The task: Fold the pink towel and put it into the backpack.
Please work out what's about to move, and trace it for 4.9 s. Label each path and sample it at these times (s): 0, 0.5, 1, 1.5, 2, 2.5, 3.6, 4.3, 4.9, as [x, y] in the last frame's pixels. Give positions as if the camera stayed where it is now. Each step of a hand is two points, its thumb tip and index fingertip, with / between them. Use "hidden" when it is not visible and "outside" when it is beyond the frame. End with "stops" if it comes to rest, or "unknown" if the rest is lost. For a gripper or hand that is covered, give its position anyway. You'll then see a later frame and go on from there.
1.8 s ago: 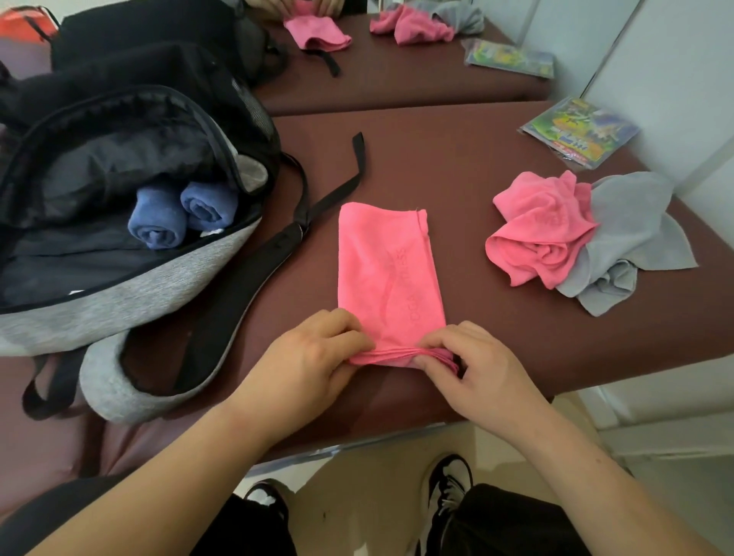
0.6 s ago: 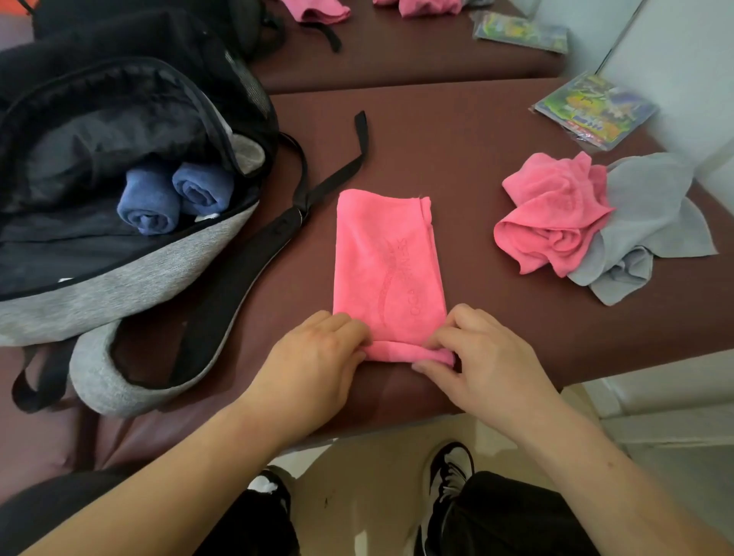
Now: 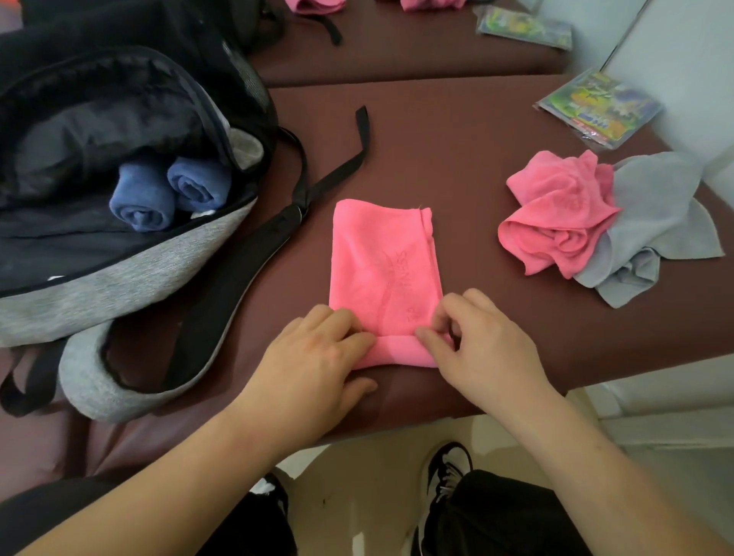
pink towel: [385, 287] [383, 300] [381, 299] [382, 289] [382, 309] [375, 312] [333, 311] [36, 236] [120, 189]
left hand: [374, 380]/[370, 351] [364, 360]/[354, 349] [360, 342]/[353, 338] [355, 347]/[355, 320] [363, 326]/[348, 325] [352, 323]/[339, 306] [313, 346]/[282, 335] [2, 222]/outside [90, 178]/[85, 174]
right hand: [417, 333]/[441, 336] [419, 346]/[427, 344] [407, 343]/[430, 348] [420, 315]/[439, 320] [409, 308]/[439, 318] [411, 304]/[408, 283] [327, 250]/[353, 243] [133, 150]/[127, 153] [113, 130]/[124, 130]

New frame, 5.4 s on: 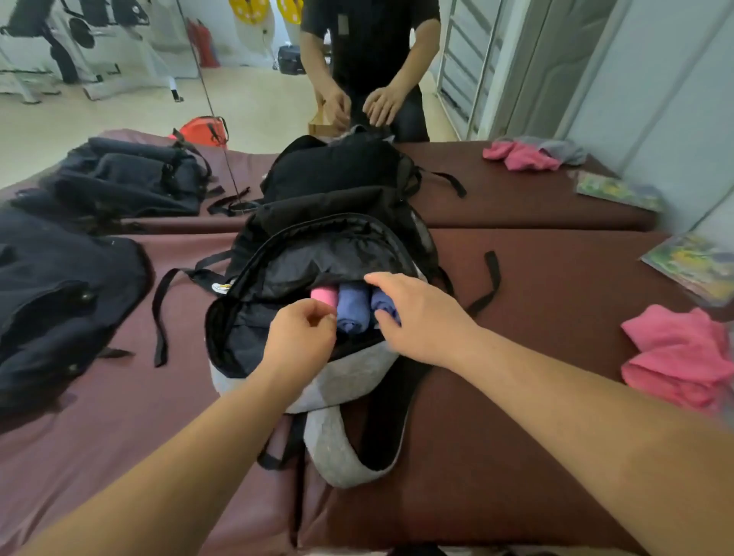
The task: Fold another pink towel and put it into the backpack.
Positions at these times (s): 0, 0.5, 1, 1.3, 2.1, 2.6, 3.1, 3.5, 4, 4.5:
pink towel: [325, 297] [327, 314] stops
pink towel: [679, 355] [679, 355] [661, 351] [613, 375] [505, 449] [572, 443] [604, 476] [594, 420] [637, 245] [604, 397]
left hand: [328, 320]/[338, 320] [592, 395]/[607, 400] [689, 398]/[682, 360] [613, 356]/[618, 364] [586, 412]/[593, 443] [668, 447]/[686, 505] outside [566, 425]/[529, 439] [627, 29]/outside [543, 450]/[569, 467]
right hand: [381, 311]/[370, 275] [675, 387]/[671, 360] [710, 407]/[714, 389] [721, 402]/[722, 387] [729, 426]/[674, 439] outside outside outside unknown

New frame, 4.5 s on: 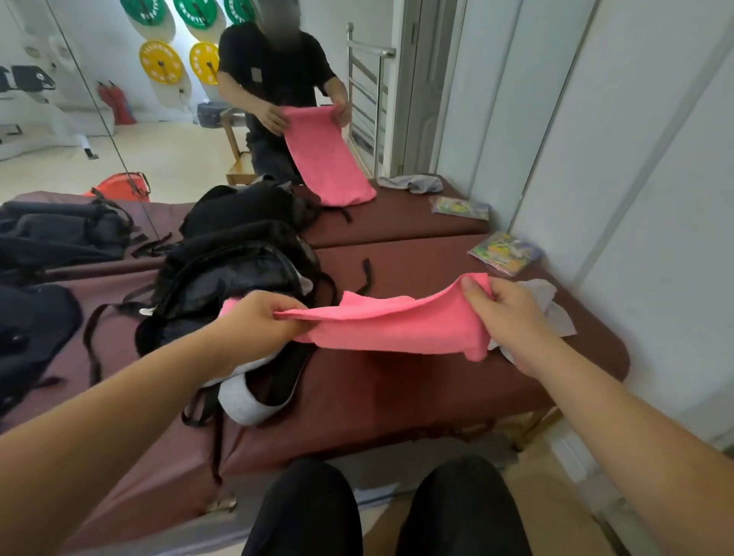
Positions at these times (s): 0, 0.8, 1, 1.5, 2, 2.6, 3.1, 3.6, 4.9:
pink towel: [390, 324] [384, 396] [378, 392] [380, 397] [393, 385] [401, 356] [397, 394] [380, 366] [393, 364]
left hand: [309, 330]/[317, 333] [325, 345]/[322, 351] [320, 360]/[322, 364] [336, 364]/[337, 357] [354, 352]/[341, 347] [308, 330]/[302, 324] [313, 322]/[313, 325] [327, 320]/[331, 319] [324, 408]/[331, 404]
right hand: [465, 278]/[460, 299] [450, 346]/[455, 360] [437, 349]/[442, 357] [430, 357]/[436, 356] [445, 341]/[444, 340] [491, 317]/[490, 296] [478, 311]/[472, 316] [433, 312]/[429, 315] [456, 411]/[459, 413]

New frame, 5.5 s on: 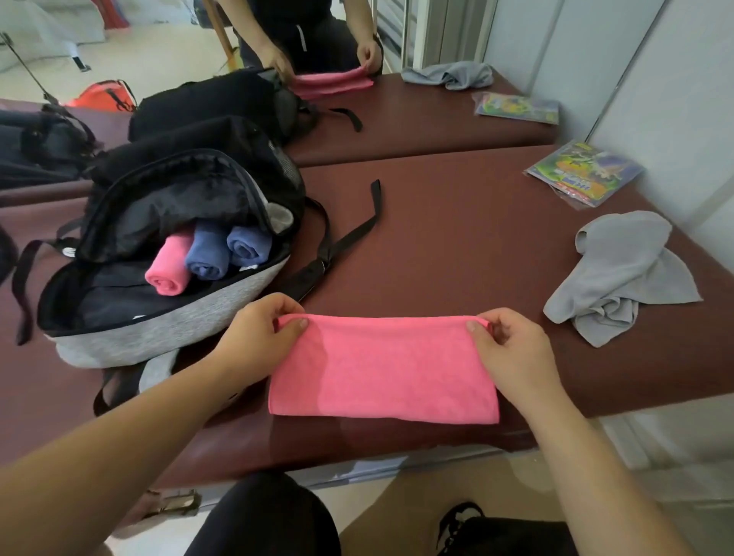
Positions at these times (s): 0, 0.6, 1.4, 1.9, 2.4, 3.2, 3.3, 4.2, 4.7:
pink towel: [384, 368] [395, 371] [412, 323] [403, 318] [393, 318] [393, 330] [393, 330] [379, 342] [379, 339]
left hand: [302, 321]/[304, 320] [333, 410]/[351, 382] [395, 415]/[398, 391] [378, 411]/[393, 396] [363, 395]/[365, 388] [355, 391]/[365, 393] [358, 409]/[373, 416] [347, 378]/[356, 373] [349, 407]/[363, 402]
right hand: [475, 325]/[474, 331] [469, 337]/[472, 340] [459, 375]/[479, 378] [411, 425]/[432, 392] [419, 383]/[428, 381] [423, 385]/[434, 392] [423, 385]/[424, 387] [410, 387]/[420, 394] [399, 414]/[415, 386]

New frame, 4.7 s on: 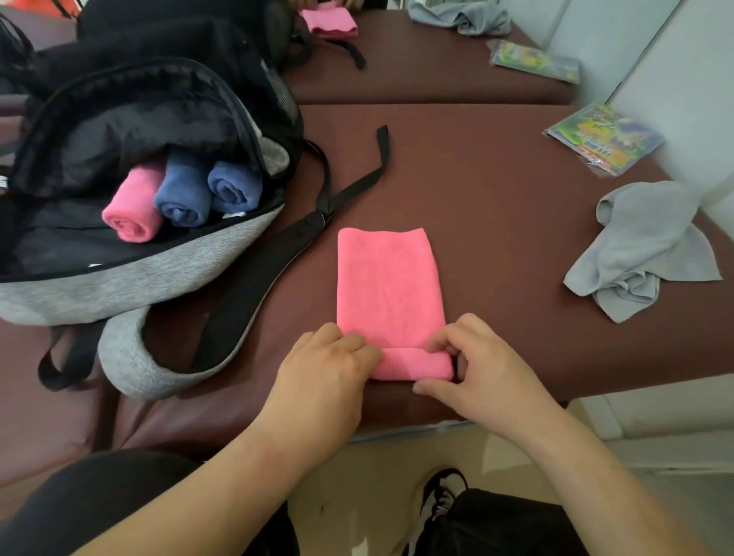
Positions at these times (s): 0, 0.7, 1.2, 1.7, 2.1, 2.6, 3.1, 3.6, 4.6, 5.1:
pink towel: [391, 305] [387, 310] [385, 318] [386, 312] [383, 333] [392, 305] [382, 292] [189, 243] [90, 210] [98, 221]
left hand: [355, 380]/[372, 375] [365, 377]/[369, 351] [366, 332]/[348, 334] [357, 343]/[358, 318] [349, 321]/[337, 317] [373, 326]/[363, 307] [371, 301]/[367, 301] [141, 253]/[130, 245] [16, 212]/[55, 196] [382, 249]/[395, 248]
right hand: [412, 389]/[430, 359] [424, 335]/[438, 340] [414, 332]/[437, 337] [402, 342]/[416, 315] [411, 306]/[430, 321] [411, 275]/[423, 295] [377, 287]/[383, 282] [207, 237]/[249, 217] [175, 231]/[178, 226] [448, 249]/[445, 248]

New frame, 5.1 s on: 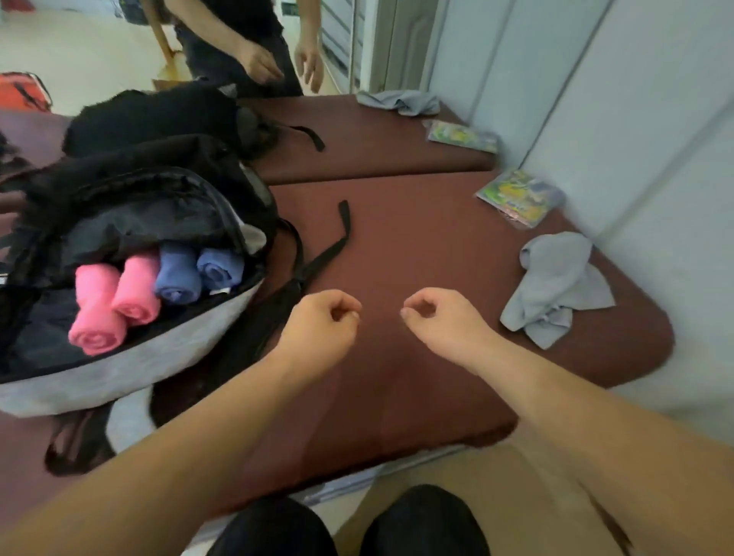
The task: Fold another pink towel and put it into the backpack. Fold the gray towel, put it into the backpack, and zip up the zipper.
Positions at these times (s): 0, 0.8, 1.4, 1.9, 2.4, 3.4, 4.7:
gray towel: [556, 285] [551, 286] [432, 391] [355, 445] [425, 393] [467, 191] [394, 405]
left hand: [352, 315]/[363, 314] [444, 336]/[440, 325] [478, 351]/[453, 345] [517, 199]/[561, 180] [479, 474]/[473, 414] outside [332, 329]/[329, 339]
right hand: [404, 309]/[402, 307] [519, 286]/[533, 301] [476, 379]/[443, 304] [518, 294]/[495, 225] [530, 154]/[478, 185] outside [494, 341]/[492, 347]

